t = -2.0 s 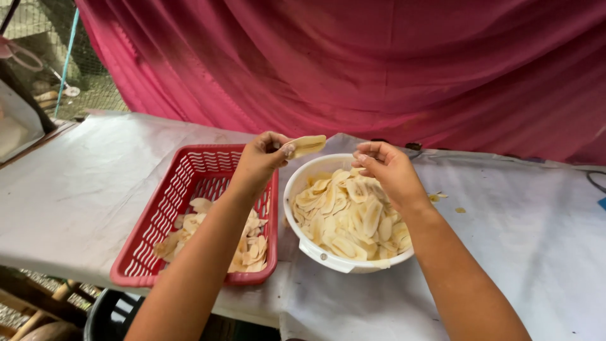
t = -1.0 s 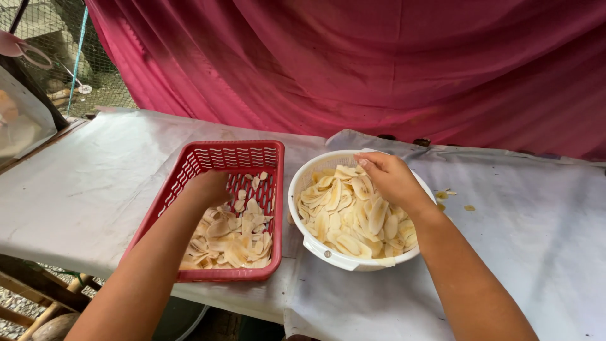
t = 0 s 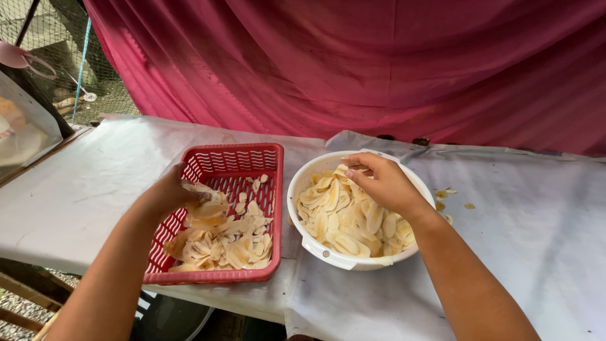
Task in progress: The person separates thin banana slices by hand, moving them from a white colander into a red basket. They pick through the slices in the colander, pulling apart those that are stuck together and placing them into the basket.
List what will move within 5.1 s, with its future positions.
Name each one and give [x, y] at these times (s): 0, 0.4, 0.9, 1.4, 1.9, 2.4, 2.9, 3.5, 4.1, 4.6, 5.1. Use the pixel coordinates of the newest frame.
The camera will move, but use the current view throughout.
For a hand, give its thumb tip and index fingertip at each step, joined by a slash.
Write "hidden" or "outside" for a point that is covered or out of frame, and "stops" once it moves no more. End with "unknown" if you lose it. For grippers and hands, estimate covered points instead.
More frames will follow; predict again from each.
large clump of banana slices: [207, 205] [201, 212] [208, 197] [225, 197] [223, 181] [207, 175] [219, 166] [328, 157] [334, 165] [328, 160] [336, 175]
left hand: [208, 197]/[193, 165] [204, 209]/[192, 176] [202, 178]/[209, 174] [218, 197]/[228, 178] [218, 179]/[230, 160] [201, 147]/[210, 145] [207, 155]/[201, 135] [307, 147]/[304, 132] [327, 172]/[305, 147] [323, 167]/[315, 148] [339, 178]/[339, 159]
right hand: [347, 173]/[343, 163] [348, 172]/[342, 160] [345, 178]/[337, 166] [339, 186]/[329, 171] [328, 197]/[318, 180] [322, 204]/[311, 187] [319, 207]/[308, 187] [350, 162]/[344, 152] [353, 159]/[345, 150] [358, 157]/[352, 148] [362, 152]/[357, 141]

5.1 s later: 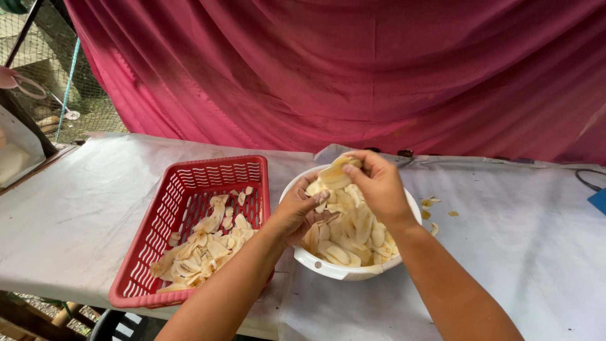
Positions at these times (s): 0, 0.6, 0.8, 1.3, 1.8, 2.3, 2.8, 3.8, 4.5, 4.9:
large clump of banana slices: [323, 189] [324, 190] [316, 184] [311, 179] [314, 184] [325, 187] [324, 187] [319, 184] stops
left hand: [326, 191]/[326, 173] [326, 195]/[323, 178] [314, 193]/[309, 170] [308, 186]/[301, 167] [314, 186]/[311, 169] [322, 199]/[325, 170] [323, 192]/[328, 171] [309, 187]/[319, 168] [314, 196]/[307, 167] [318, 191]/[308, 166]
right hand: [346, 166]/[341, 156] [355, 164]/[350, 154] [370, 155]/[361, 144] [354, 171]/[343, 161] [342, 181]/[339, 164] [339, 183]/[336, 166] [335, 186]/[341, 177] [329, 195]/[327, 190] [362, 161]/[359, 146] [333, 203]/[325, 188]

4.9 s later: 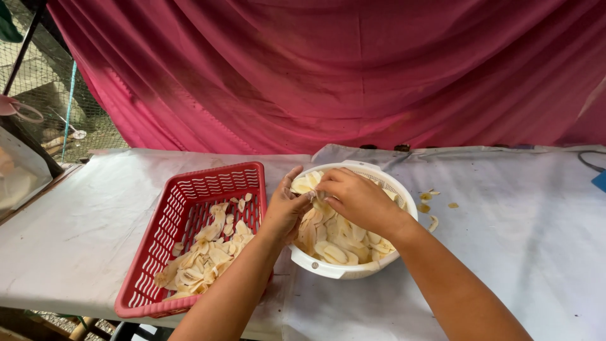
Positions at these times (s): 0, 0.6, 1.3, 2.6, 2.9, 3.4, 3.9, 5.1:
large clump of banana slices: [308, 185] [314, 191] [304, 187] [298, 181] [299, 181] [300, 179] [297, 177] [306, 183]
left hand: [312, 192]/[301, 168] [315, 197]/[307, 168] [301, 191]/[290, 166] [296, 187]/[279, 158] [299, 189]/[280, 160] [299, 187]/[281, 157] [297, 186]/[276, 154] [310, 195]/[296, 158]
right hand: [325, 203]/[317, 189] [352, 158]/[351, 145] [321, 210]/[316, 198] [323, 207]/[318, 195] [325, 200]/[316, 188] [316, 198]/[318, 189] [328, 188]/[327, 183] [329, 188]/[323, 181]

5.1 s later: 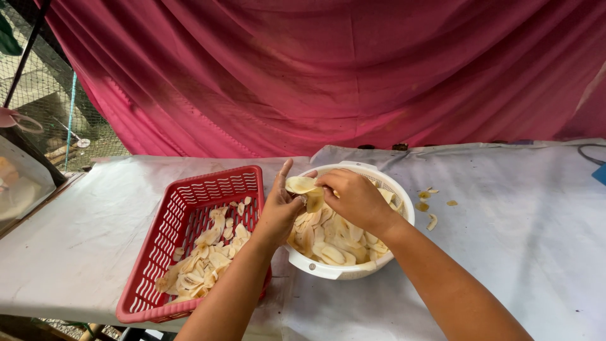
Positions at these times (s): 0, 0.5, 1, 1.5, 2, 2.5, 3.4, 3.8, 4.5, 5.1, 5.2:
white plastic colander: [347, 220] [347, 220] [347, 220] [347, 220] [347, 220] [347, 220] [335, 217] [344, 216] [352, 206] stops
large clump of banana slices: [302, 186] [305, 188] [284, 174] [277, 174] [303, 184] [310, 187] [287, 202] hidden hidden hidden hidden
left hand: [306, 197]/[291, 161] [301, 194]/[294, 165] [278, 178]/[273, 157] [272, 175]/[268, 156] [306, 189]/[291, 161] [260, 184]/[255, 169] [213, 227]/[218, 225] [277, 219]/[281, 206] [291, 242]/[291, 238] [274, 177]/[275, 177] [278, 179]/[280, 173]
right hand: [324, 190]/[318, 183] [338, 171]/[331, 162] [319, 192]/[315, 187] [329, 183]/[328, 183] [323, 187]/[317, 183] [316, 185]/[311, 178] [304, 277]/[303, 260] [335, 279]/[333, 263] [364, 257]/[350, 238] stops

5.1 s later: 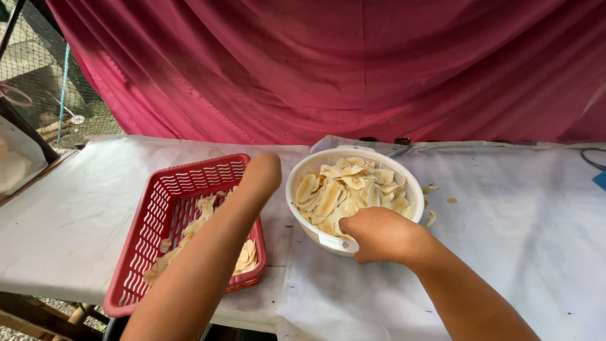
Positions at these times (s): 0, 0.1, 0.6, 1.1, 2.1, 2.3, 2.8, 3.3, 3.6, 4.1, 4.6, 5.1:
white plastic colander: [355, 201] [355, 201] [356, 211] [349, 223] [338, 230] stops
red plastic basket: [192, 231] [192, 230] [193, 229] [200, 238] [183, 246] stops
small clump of long banana slices: [202, 214] [202, 214] [202, 214] [202, 214] [220, 207] [223, 191] [277, 209] [266, 203] [269, 205] [257, 181] [266, 195] [266, 199]
left hand: [273, 168]/[274, 168] [277, 170]/[279, 164] [280, 241]/[255, 229] [262, 262]/[256, 246] [221, 214]/[226, 201] [230, 196]/[240, 181] [303, 203]/[318, 181] [290, 188]/[307, 178] [293, 191]/[310, 181] [269, 170]/[285, 159] [294, 197]/[309, 177] [287, 182]/[303, 179]
right hand: [364, 255]/[351, 237] [365, 255]/[350, 236] [359, 276]/[349, 254] [364, 301]/[345, 270] [306, 259]/[293, 226] [290, 216]/[287, 198] [313, 178]/[308, 164] [299, 197]/[302, 183] [299, 198]/[303, 187] [294, 215]/[294, 211] [298, 196]/[301, 182] [294, 197]/[296, 184]

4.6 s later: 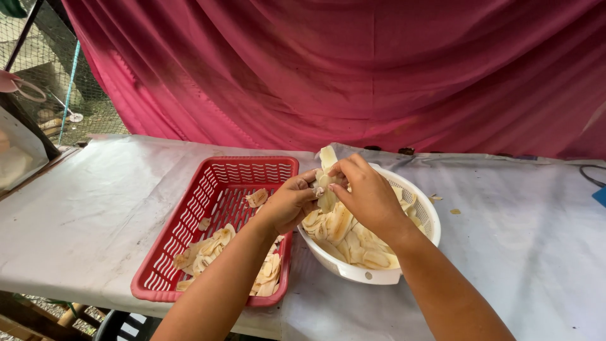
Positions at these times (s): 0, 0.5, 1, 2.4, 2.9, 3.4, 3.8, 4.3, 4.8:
small clump of long banana slices: [327, 175] [327, 179] [308, 172] [306, 177] [324, 193] [318, 193] [303, 176] [333, 188] [312, 178]
left hand: [322, 190]/[335, 173] [317, 176]/[331, 174] [297, 166]/[312, 159] [299, 168]/[312, 164] [319, 178]/[332, 180] [315, 177]/[326, 179] [296, 165]/[310, 164] [330, 203]/[333, 181] [316, 187]/[316, 169]
right hand: [330, 188]/[333, 175] [327, 189]/[328, 177] [329, 207]/[328, 201] [338, 215]/[329, 208] [336, 177]/[333, 168] [333, 189]/[331, 179] [340, 199]/[334, 195] [344, 167]/[342, 162] [357, 153]/[358, 146]

